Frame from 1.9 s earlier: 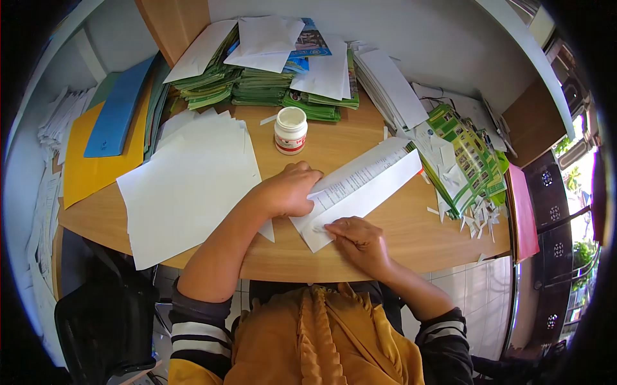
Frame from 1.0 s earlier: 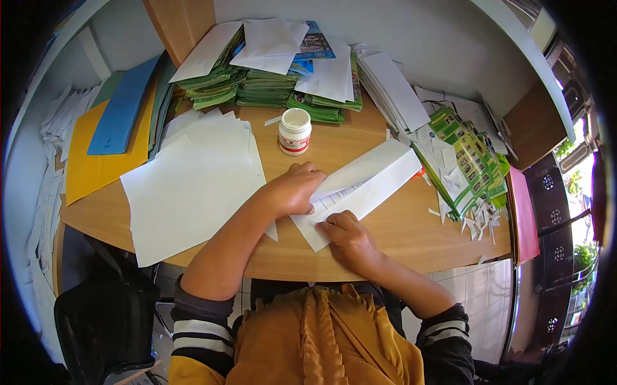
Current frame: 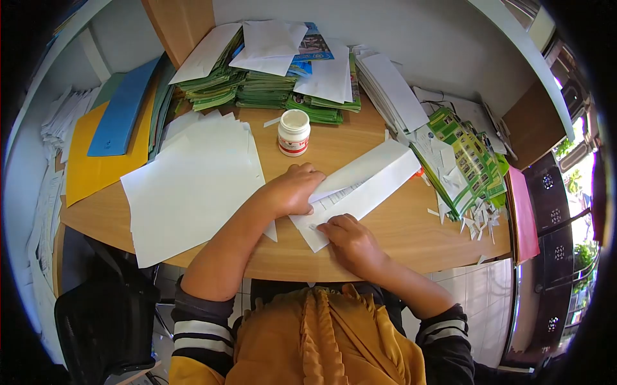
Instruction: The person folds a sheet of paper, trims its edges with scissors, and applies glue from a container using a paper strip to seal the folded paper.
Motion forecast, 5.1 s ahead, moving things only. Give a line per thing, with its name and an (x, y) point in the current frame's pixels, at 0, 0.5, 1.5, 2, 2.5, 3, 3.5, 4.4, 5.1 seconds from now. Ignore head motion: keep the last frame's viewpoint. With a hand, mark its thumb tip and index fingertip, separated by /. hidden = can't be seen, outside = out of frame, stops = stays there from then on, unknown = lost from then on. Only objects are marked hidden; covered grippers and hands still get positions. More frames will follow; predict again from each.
orange-handled scissors: (418, 173) (418, 173) (418, 173) (418, 173) (416, 169) (414, 164) (386, 131) stops
small white paper strip: (314, 227) (322, 228) hidden hidden hidden hidden hidden (316, 219) (295, 225)
left hand: (301, 210)/(319, 183) (302, 211)/(319, 182) (318, 223)/(318, 186) (320, 223)/(318, 186) (320, 223)/(319, 185) (301, 222)/(301, 190) (311, 213)/(302, 187) (314, 201)/(306, 184) (301, 209)/(314, 175)
right hand: (334, 239)/(323, 227) (336, 234)/(328, 226) (357, 217)/(352, 202) (382, 197)/(379, 188) (410, 170)/(407, 161) (430, 167)/(427, 162) (411, 136)/(407, 131) (329, 216)/(324, 211) (309, 227)/(304, 223)

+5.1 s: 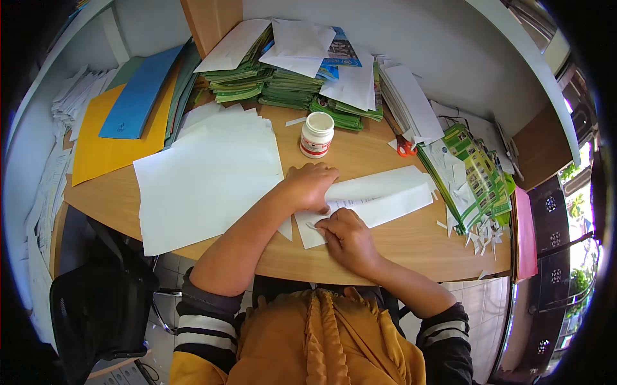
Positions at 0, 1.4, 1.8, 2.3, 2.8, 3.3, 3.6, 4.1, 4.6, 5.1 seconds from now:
small white paper strip: (312, 226) (391, 196) (385, 197) (384, 196) (382, 196) (381, 195) (391, 192) (411, 187) hidden hidden
left hand: (318, 211)/(332, 179) (372, 233)/(379, 218) (373, 235)/(380, 217) (372, 234)/(379, 215) (367, 232)/(378, 215) stops
right hand: (326, 229)/(321, 224) (401, 210)/(395, 197) (394, 211)/(388, 199) (419, 204)/(419, 192) (430, 195)/(427, 186) (391, 199)/(389, 194) (397, 195)/(396, 191) (415, 191)/(415, 190) (400, 193)/(403, 194) (432, 182)/(433, 185)

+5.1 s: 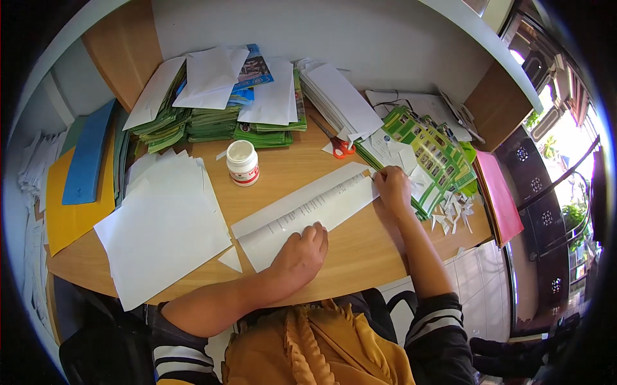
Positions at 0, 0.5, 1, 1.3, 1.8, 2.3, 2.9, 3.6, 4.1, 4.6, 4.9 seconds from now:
folded white paper sheet: (304, 212) (303, 212) (302, 212) (304, 211) (303, 212) (309, 211) (313, 209) (317, 210) (313, 210) (320, 206) (318, 206)
small white paper strip: hidden hidden hidden (312, 219) (378, 190) (424, 168) (412, 161) hidden hidden hidden hidden
left hand: (314, 248)/(321, 229) (313, 250)/(322, 229) (314, 250)/(321, 230) (315, 250)/(319, 240) (313, 248)/(315, 242) (315, 247)/(319, 237) (318, 240)/(321, 238) (286, 197)/(288, 184) (290, 208)/(297, 196) (299, 220)/(302, 209) (294, 214)/(300, 208)
right hand: (378, 176)/(380, 178) (338, 202)/(339, 200) (371, 180)/(372, 180) (320, 217)/(321, 216) (365, 185)/(365, 183) (425, 170)/(424, 164) (415, 165)/(413, 158) (408, 167)/(407, 160) (350, 208)/(362, 210) (348, 199)/(363, 203) (348, 199)/(361, 201)

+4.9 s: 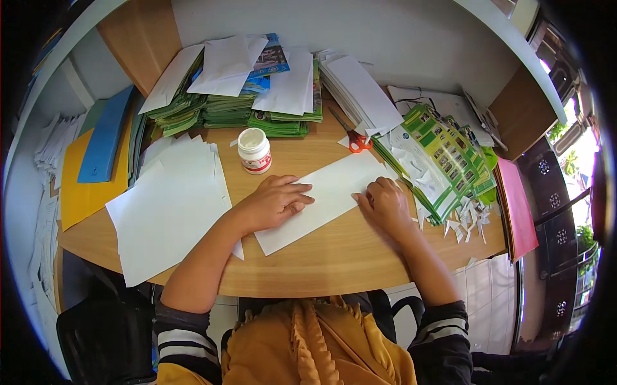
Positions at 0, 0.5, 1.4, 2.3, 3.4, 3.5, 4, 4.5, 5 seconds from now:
folded white paper sheet: (325, 199) (320, 200) (318, 199) (300, 204) (310, 204) stops
left hand: (302, 206)/(309, 201) (297, 200)/(310, 193) (294, 205)/(312, 185) (293, 202)/(311, 186) stops
right hand: (359, 195)/(373, 198) (356, 195)/(368, 197) (357, 184)/(377, 161) (261, 267)/(258, 239) (328, 213)/(335, 191) (345, 203)/(352, 183) (359, 190)/(367, 166) (291, 251)/(290, 218) (370, 178)/(378, 163)

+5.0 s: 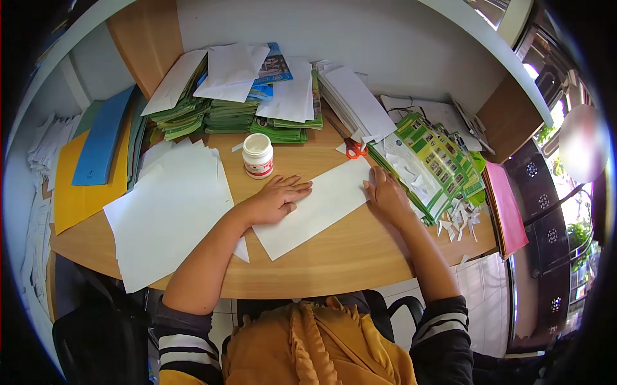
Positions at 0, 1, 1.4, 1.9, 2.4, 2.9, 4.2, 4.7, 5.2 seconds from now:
folded white paper sheet: (315, 206) (311, 209) (299, 197) (311, 156) (289, 103) (274, 108) (287, 122) stops
orange-handled scissors: (350, 143) (357, 153) (365, 151) (390, 148) (356, 192) (346, 203) hidden (345, 198) (349, 194)
left hand: (291, 207)/(310, 189) (289, 206)/(285, 191) (274, 196)/(271, 174) (283, 173)/(283, 164) (289, 120)/(279, 104) (275, 134)/(267, 118) (287, 145)/(276, 127) stops
right hand: (367, 182)/(374, 168) (362, 163)/(369, 161) (376, 157)/(380, 159) (382, 160)/(385, 171) (347, 210)/(349, 221) (342, 221)/(344, 232) unknown

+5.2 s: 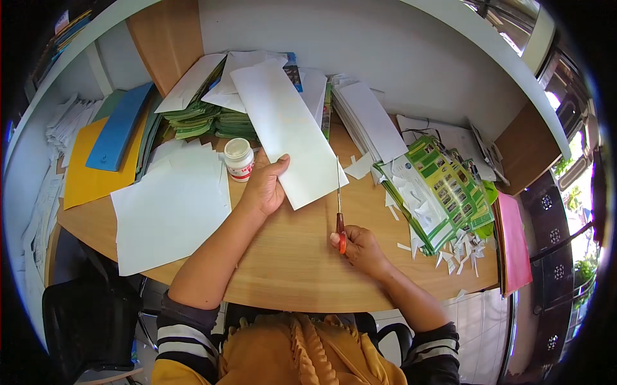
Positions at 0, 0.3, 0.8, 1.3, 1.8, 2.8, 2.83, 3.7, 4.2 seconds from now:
folded white paper sheet: (289, 136) (288, 132) (274, 119) (297, 130) (298, 130) (303, 134) (303, 134) (310, 129) (338, 175)
orange-handled scissors: (344, 215) (346, 212) (334, 247) (326, 236) (325, 236) (324, 235) (324, 234) (367, 207) (372, 214)
left hand: (288, 159)/(281, 140) (284, 156)/(282, 138) (265, 140)/(270, 127) (289, 153)/(293, 140) (290, 155)/(292, 142) (294, 159)/(297, 145) (294, 159)/(297, 145) (286, 162)/(292, 145) (293, 197)/(309, 176)

